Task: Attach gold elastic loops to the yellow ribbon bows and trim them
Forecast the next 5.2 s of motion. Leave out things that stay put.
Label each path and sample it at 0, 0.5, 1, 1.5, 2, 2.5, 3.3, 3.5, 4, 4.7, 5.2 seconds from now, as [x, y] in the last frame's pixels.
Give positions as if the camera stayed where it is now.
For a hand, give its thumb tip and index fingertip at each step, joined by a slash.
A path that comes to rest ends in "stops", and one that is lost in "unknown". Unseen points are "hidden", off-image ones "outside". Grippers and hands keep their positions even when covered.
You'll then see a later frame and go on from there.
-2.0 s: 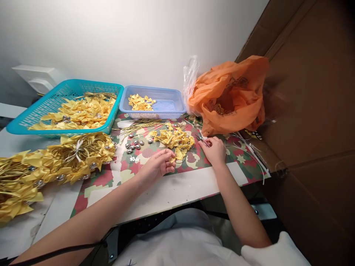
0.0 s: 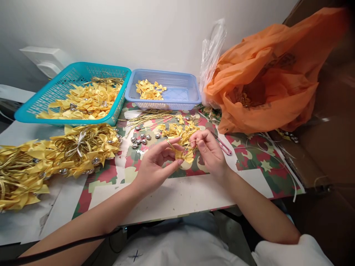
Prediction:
yellow ribbon bow with gold loop: [186, 157] [187, 156] [186, 159] [182, 158] [182, 154] [179, 153] [179, 151] [179, 150] [177, 150] [182, 153] [184, 155]
left hand: [182, 161]/[181, 140] [183, 161]/[181, 137] [183, 161]/[179, 137] [179, 159]/[176, 139] [176, 158]/[175, 141] [175, 158]/[174, 141] [177, 156]/[173, 140] [176, 155]/[171, 140] [174, 156]/[174, 142] [182, 157]/[180, 146] [185, 157]/[182, 153]
right hand: [200, 140]/[197, 146] [201, 137]/[199, 144] [193, 158]/[193, 150] [185, 160]/[188, 163] [181, 160]/[185, 156] [185, 154]/[187, 154] [184, 154]/[188, 152] [184, 153]/[188, 151] [184, 152]/[190, 151] [206, 138]/[209, 140] [226, 143]/[225, 142]

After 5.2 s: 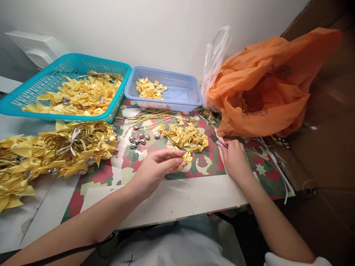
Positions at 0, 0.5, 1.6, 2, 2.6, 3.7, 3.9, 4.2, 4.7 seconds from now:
pink thread snips: [220, 143] [203, 164] [212, 160] [225, 150] [226, 150] [233, 152] stops
yellow ribbon bow with gold loop: [186, 157] [187, 158] [187, 159] [186, 155] [171, 176] hidden hidden hidden hidden
left hand: [187, 159]/[184, 155] [187, 161]/[185, 153] [186, 161]/[186, 153] [183, 160]/[176, 156] [187, 164]/[175, 171] [191, 161]/[188, 148] [192, 165]/[188, 151] stops
right hand: [224, 146]/[223, 145] [207, 166]/[204, 170] [218, 161]/[215, 166] [227, 153]/[224, 154] [227, 152]/[227, 150] [193, 145]/[192, 152] [187, 149]/[188, 156] [187, 149]/[187, 155] [187, 149]/[186, 153]

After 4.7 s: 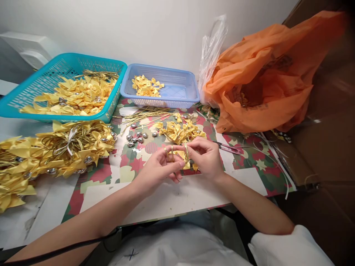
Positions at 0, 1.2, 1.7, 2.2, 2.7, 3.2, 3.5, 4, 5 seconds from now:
yellow ribbon bow with gold loop: [185, 160] [179, 156] [170, 152] hidden hidden hidden hidden hidden hidden
yellow ribbon bow with gold loop: hidden [197, 167] [197, 165] [189, 165] [189, 167] [185, 163] [188, 156] [181, 161] hidden
left hand: [188, 162]/[186, 150] [181, 151]/[173, 157] [179, 150]/[180, 140] [189, 162]/[187, 150] [191, 168]/[191, 154] [188, 159]/[182, 155] [182, 152]/[176, 155] [186, 157]/[175, 166] [188, 162]/[185, 146]
right hand: [184, 147]/[183, 151] [181, 152]/[182, 150] [202, 164]/[199, 166] [190, 161]/[192, 167] [189, 160]/[192, 168] [183, 173]/[186, 163] [183, 162]/[183, 159] [183, 164]/[182, 155] [197, 153]/[197, 162]

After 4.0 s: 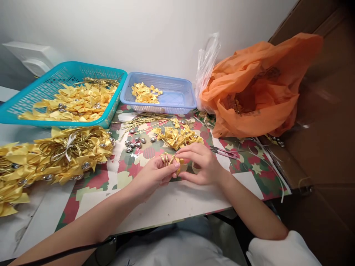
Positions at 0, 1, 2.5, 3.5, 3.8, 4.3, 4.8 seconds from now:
yellow ribbon bow with gold loop: hidden [185, 161] [182, 169] [196, 175] [186, 192] [186, 172] [182, 161]
yellow ribbon bow with gold loop: hidden hidden hidden [194, 144] [207, 143] [202, 151] [197, 155]
left hand: [184, 162]/[173, 171] [186, 166]/[183, 151] [186, 168]/[181, 171] [192, 190]/[189, 199] [186, 168]/[182, 179] [180, 163]/[176, 169] [174, 156]/[181, 151]
right hand: [181, 168]/[180, 160] [194, 158]/[194, 166] [190, 153]/[185, 158] [197, 147]/[202, 147] [213, 128]/[212, 138] [213, 142]/[207, 152] [203, 148]/[198, 154]

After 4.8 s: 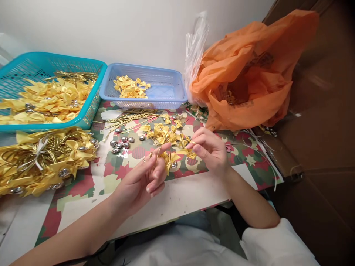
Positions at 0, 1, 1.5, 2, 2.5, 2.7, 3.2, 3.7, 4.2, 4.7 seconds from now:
pink thread snips: [220, 149] [220, 149] [220, 149] [217, 145] [216, 143] [201, 155] [187, 172] [198, 166] [213, 143] [214, 135]
yellow ribbon bow with gold loop: [187, 153] [174, 163] [176, 166] [177, 168] [177, 168] [176, 169] [177, 167] [177, 167] [174, 166] [175, 172]
left hand: [161, 157]/[171, 150] [179, 170]/[175, 154] [180, 172]/[175, 156] [181, 174]/[181, 160] [182, 175]/[181, 160] [181, 176]/[182, 160] [180, 177]/[182, 159] [180, 176]/[179, 156] [178, 173]/[169, 161] [180, 178]/[179, 170]
right hand: [193, 146]/[188, 152] [175, 160]/[171, 151] [175, 156]/[180, 147] [191, 144]/[193, 144] [221, 145]/[219, 143] [211, 161]/[206, 155] [194, 174]/[192, 171] [204, 169]/[201, 165] [215, 147]/[214, 147] [198, 147]/[212, 145]

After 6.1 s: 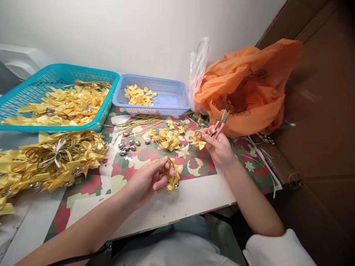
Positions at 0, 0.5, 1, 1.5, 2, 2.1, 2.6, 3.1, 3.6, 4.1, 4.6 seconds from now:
pink thread snips: [221, 124] [204, 134] [195, 142] [196, 141] [197, 139] [197, 140] [202, 144] [202, 150] [213, 139] [193, 166] [194, 141]
small bunch of yellow ribbon bows: [198, 140] [188, 159] [184, 171] [184, 170] [182, 170] [182, 170] [182, 170] [179, 167] [187, 164] [181, 165] [181, 173]
left hand: [172, 158]/[171, 170] [175, 159]/[176, 153] [180, 165]/[179, 159] [181, 167]/[177, 162] [178, 167]/[177, 165] [177, 167]/[176, 164] [176, 169]/[176, 164] [175, 168]/[174, 162] [175, 161]/[170, 161] [182, 169]/[177, 174] [177, 166]/[175, 175]
right hand: [204, 135]/[212, 134] [193, 150]/[199, 146] [189, 160]/[193, 154] [189, 157]/[194, 153] [188, 158]/[194, 154] [188, 160]/[194, 155] [186, 163]/[194, 160] [178, 179]/[197, 161] [189, 153]/[205, 153] [176, 172]/[192, 171] [185, 149]/[197, 150]

